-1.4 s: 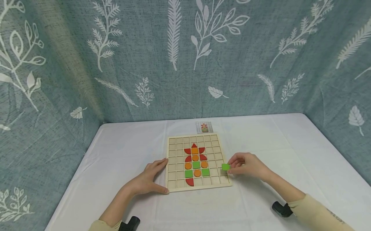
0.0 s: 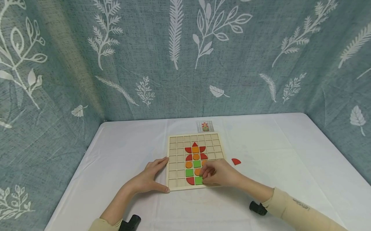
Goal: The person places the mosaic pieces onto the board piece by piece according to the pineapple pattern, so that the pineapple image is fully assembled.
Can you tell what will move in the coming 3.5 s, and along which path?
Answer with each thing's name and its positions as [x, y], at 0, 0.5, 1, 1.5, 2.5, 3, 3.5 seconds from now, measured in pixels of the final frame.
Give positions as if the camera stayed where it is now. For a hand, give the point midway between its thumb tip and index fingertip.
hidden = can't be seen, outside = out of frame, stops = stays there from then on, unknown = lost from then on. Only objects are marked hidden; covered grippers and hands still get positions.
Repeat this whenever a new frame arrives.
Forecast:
red quarter-circle tile: [236, 161] [235, 162] [234, 163] [235, 163] [211, 176] [207, 179] hidden
right hand: [195, 176] [220, 162] [227, 161] [227, 162] [204, 176] [200, 179] unknown

